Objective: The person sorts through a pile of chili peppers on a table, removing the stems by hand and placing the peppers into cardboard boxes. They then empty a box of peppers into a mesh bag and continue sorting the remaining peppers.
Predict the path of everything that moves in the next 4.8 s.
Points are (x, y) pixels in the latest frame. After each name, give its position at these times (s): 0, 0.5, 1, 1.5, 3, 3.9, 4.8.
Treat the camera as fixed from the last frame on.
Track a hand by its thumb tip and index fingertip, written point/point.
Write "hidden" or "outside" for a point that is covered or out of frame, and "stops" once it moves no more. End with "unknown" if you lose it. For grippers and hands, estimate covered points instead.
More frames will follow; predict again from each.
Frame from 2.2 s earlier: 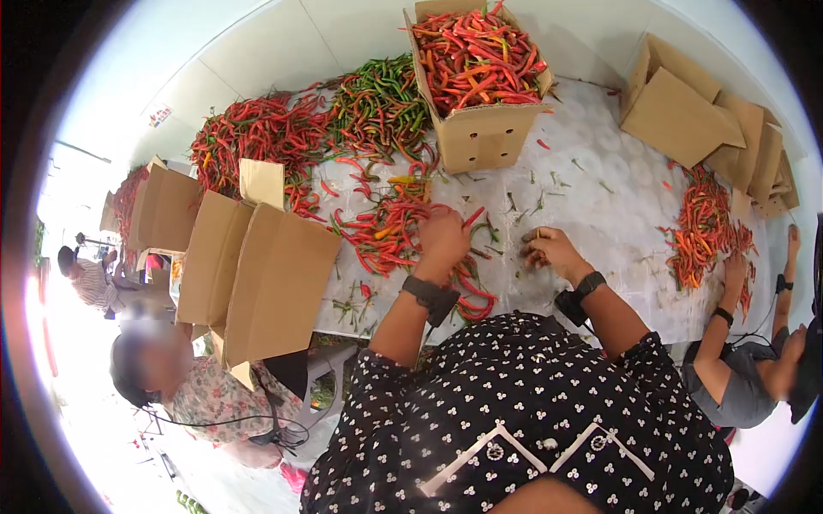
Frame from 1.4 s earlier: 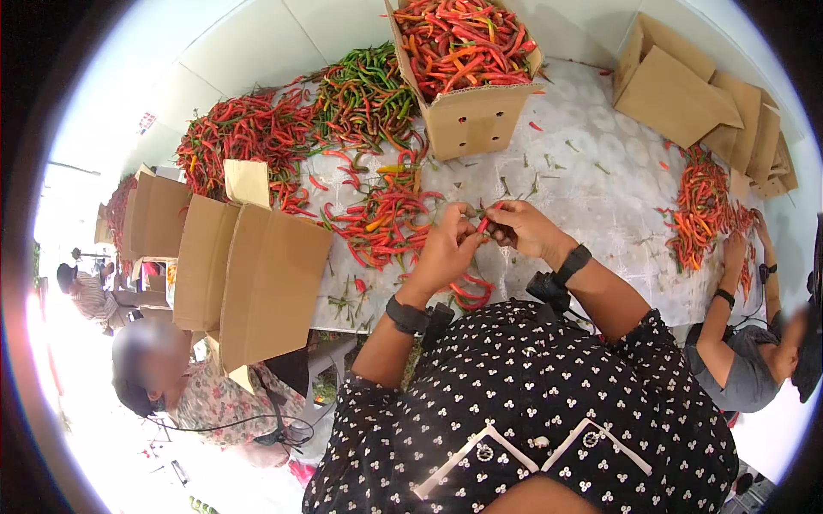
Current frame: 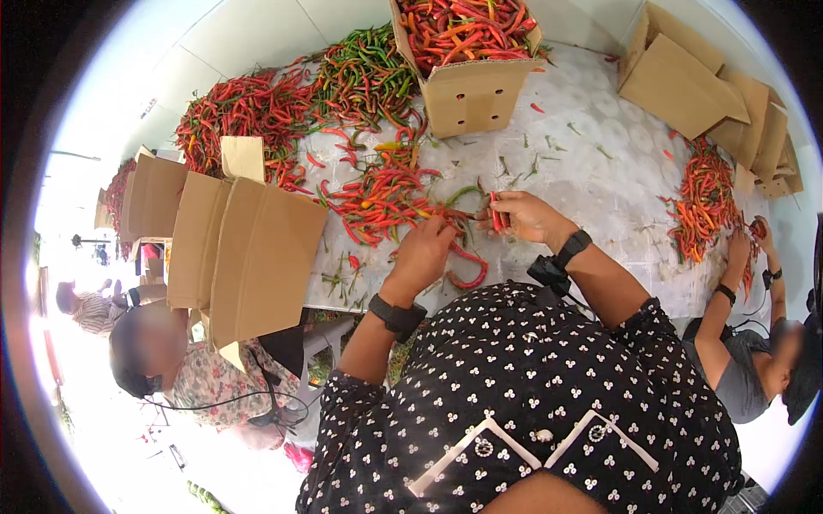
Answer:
bunch of red chili peppers: (498, 215) (499, 202) (494, 204) (483, 179) (482, 209) stops
left hand: (446, 246)/(450, 234) (436, 232)/(439, 223) (453, 210)/(455, 212) (463, 216)/(464, 222) (443, 201)/(441, 201) (400, 218)/(396, 220) (453, 216)/(450, 218)
right hand: (492, 202)/(487, 205) (492, 184)/(489, 194) (484, 188)/(484, 190) (474, 181)/(476, 186) (469, 200)/(462, 200) (479, 191)/(472, 192) (460, 201)/(460, 203)

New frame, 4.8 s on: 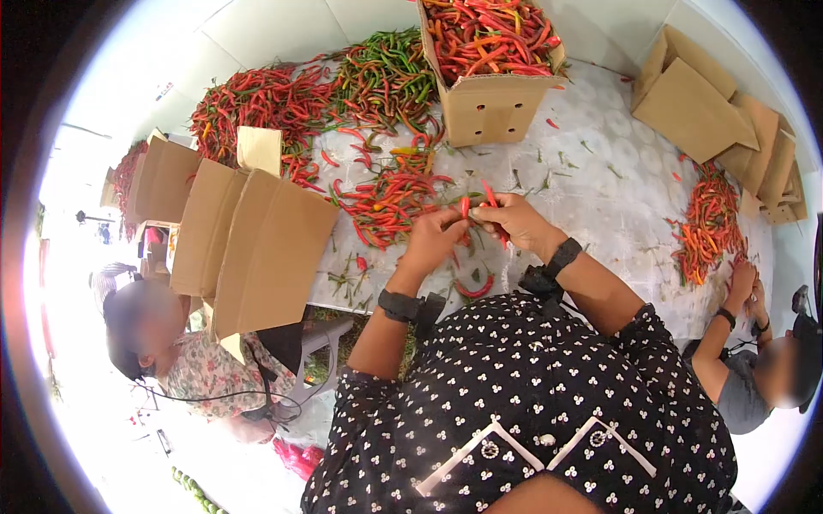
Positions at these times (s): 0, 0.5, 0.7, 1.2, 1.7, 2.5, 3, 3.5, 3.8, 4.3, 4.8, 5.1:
bunch of red chili peppers: (496, 215) (486, 229) (487, 229) (496, 225) (507, 229) (481, 217) (475, 222) (497, 216) (489, 219) (470, 214) (484, 178) (518, 67)
left hand: (466, 225)/(463, 227) (460, 216)/(462, 220) (464, 219)/(460, 222) (391, 228)/(385, 221) (438, 232)/(431, 218) (455, 225)/(452, 229) (454, 227)/(446, 229) (405, 228)/(397, 228) (408, 219)/(401, 213) (431, 208)/(434, 216) (418, 207)/(425, 221) (409, 233)/(409, 249)
right hand: (475, 210)/(474, 212) (474, 221)/(475, 229) (473, 226)/(476, 235) (485, 213)/(476, 220) (490, 216)/(492, 224) (457, 217)/(459, 219) (459, 239)/(454, 235) (485, 194)/(480, 204) (482, 195)/(472, 203) (447, 223)/(448, 220) (464, 180)/(464, 184) (509, 47)/(504, 50)

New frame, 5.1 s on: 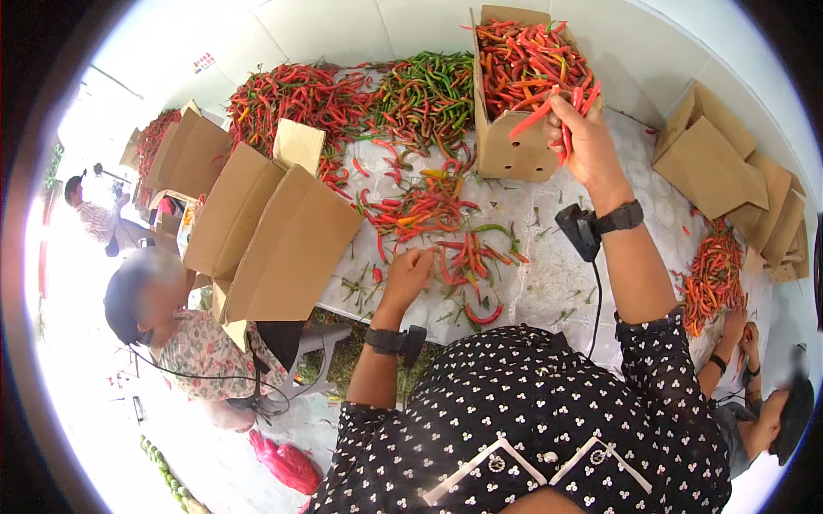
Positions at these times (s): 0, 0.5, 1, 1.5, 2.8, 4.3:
bunch of red chili peppers: (561, 116) (565, 113) (566, 172) (492, 226) (516, 238) (521, 243)
left hand: (431, 253)/(428, 268) (399, 237)/(392, 232) (420, 239)/(416, 237) (466, 251)/(465, 254) (446, 246)/(446, 235) (472, 257)/(464, 247)
right hand: (556, 96)/(551, 97) (562, 93)/(560, 94) (569, 144)/(558, 150) (472, 223)/(473, 226) (502, 230)/(502, 234) (505, 235)/(508, 244)

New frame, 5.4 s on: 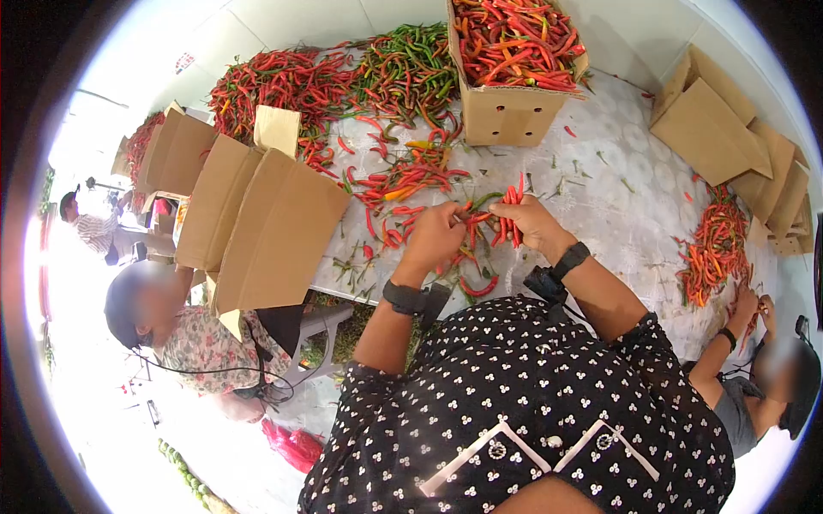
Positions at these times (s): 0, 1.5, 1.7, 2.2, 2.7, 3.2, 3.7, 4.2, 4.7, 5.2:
bunch of red chili peppers: (511, 213) (505, 217) (506, 218) (516, 205) (514, 215) (511, 219) (510, 221) (511, 219) (488, 217) (488, 207)
left hand: (461, 227)/(462, 218) (472, 207)/(467, 205) (476, 206)/(470, 208) (447, 218)/(436, 223) (453, 247)/(448, 243) (450, 226)/(451, 225) (442, 229)/(440, 220) (420, 231)/(415, 216) (459, 228)/(459, 233) (440, 206)/(437, 208)
right hand: (491, 209)/(494, 213) (483, 211)/(482, 215) (482, 216)/(482, 217) (508, 183)/(498, 188) (505, 191)/(488, 194) (495, 213)/(490, 213) (489, 219)/(489, 220) (492, 217)/(492, 215) (469, 216)/(466, 214) (469, 198)/(470, 200)

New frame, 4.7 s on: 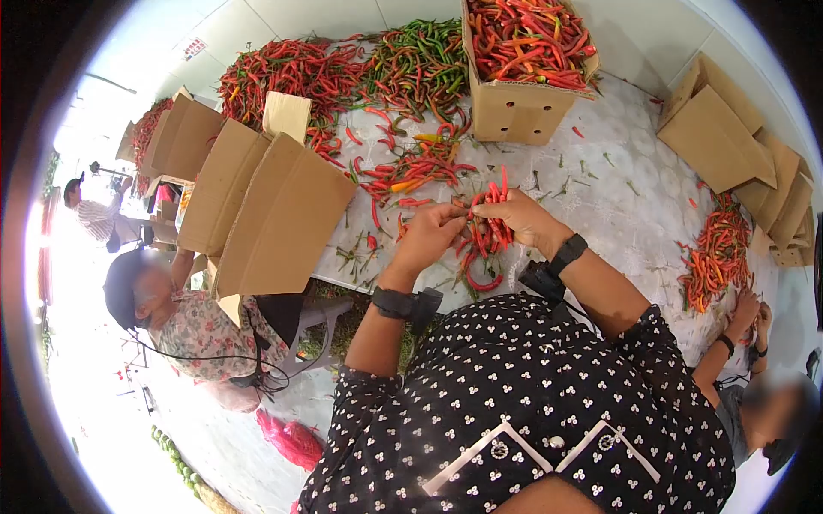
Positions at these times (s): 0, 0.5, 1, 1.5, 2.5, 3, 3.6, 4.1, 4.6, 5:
open, nearly empty cardboard box: hidden hidden (308, 107) (366, 110) (336, 173) (661, 169) (602, 173) stops
bunch of red chili peppers: (494, 212) (494, 202) (519, 200) (519, 183) (319, 195) (630, 193) (578, 197) stops
left hand: (465, 221)/(465, 225) (447, 198)/(444, 200) (417, 211)/(406, 192) (402, 173)/(373, 140) (421, 371)/(412, 368) (626, 291)/(654, 274) (419, 120)/(410, 112) (392, 185)/(384, 172) (401, 201)/(398, 198) (418, 210)/(419, 213)
right hand: (476, 209)/(472, 207) (476, 191)/(477, 193) (504, 184)/(503, 190) (504, 171)/(504, 176) (666, 192)/(663, 86) (721, 275)/(734, 241) (668, 113)/(676, 92) (399, 261)/(398, 247) (419, 203)/(419, 203) (431, 213)/(432, 207)

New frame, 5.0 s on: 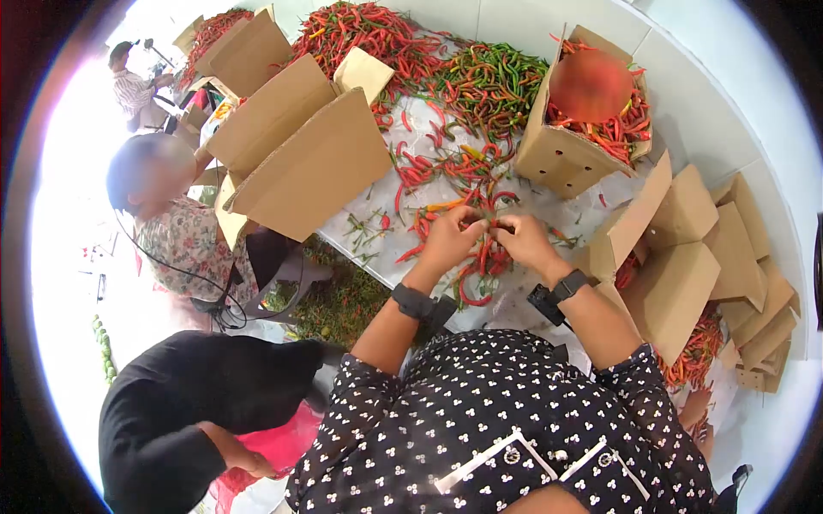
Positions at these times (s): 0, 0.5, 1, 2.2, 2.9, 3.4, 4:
cardboard box full of red chilies: (590, 116) (590, 116) (590, 116) (573, 192) (589, 208) (572, 235) (523, 226)
red chili pepper: (491, 234) (505, 274) (713, 306) hidden hidden hidden hidden
left hand: (483, 222)/(480, 225) (473, 229)/(476, 242) (510, 163)/(494, 164) (491, 185)/(489, 170) (508, 135)/(518, 159) (460, 215)/(470, 222) (442, 265)/(478, 251)
right hand: (494, 231)/(492, 225) (503, 269)/(496, 266) (733, 294)/(727, 269) (663, 269)/(652, 244) (647, 265)/(631, 247) (670, 315)/(652, 296) (658, 239)/(627, 227)

